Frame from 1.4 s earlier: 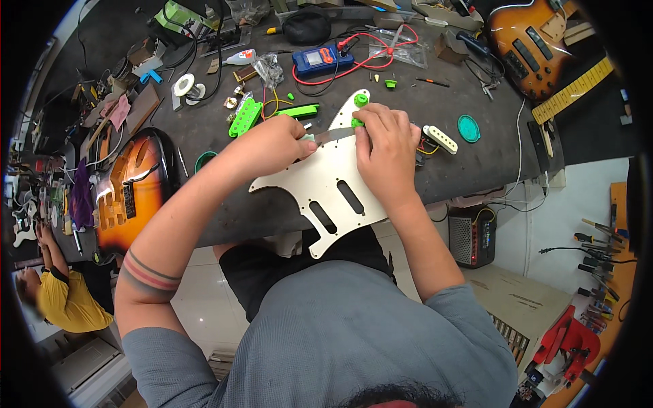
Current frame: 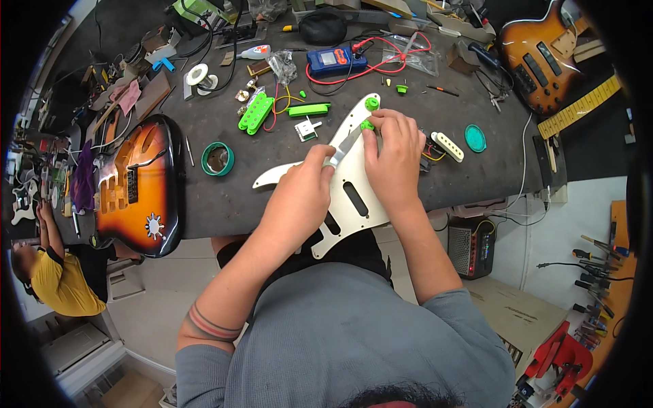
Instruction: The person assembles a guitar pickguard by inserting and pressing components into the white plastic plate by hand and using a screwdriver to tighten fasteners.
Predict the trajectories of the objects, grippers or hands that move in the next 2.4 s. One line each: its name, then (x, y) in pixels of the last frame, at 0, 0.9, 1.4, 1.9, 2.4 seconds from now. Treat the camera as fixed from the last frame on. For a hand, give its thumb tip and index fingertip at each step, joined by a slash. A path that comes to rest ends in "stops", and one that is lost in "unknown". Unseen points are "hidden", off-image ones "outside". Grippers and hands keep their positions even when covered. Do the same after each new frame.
flat metal prying blade: (346, 146) (337, 137) (352, 117) (356, 118) (348, 102)
left hand: (329, 168)/(331, 153) (316, 148)/(321, 136) (332, 115)/(332, 109) (340, 114)/(331, 107) (328, 117)/(324, 105)
right hand: (367, 132)/(373, 123) (364, 132)/(372, 122) (365, 133)/(372, 127) (374, 130)/(381, 119) (393, 112)/(400, 95)

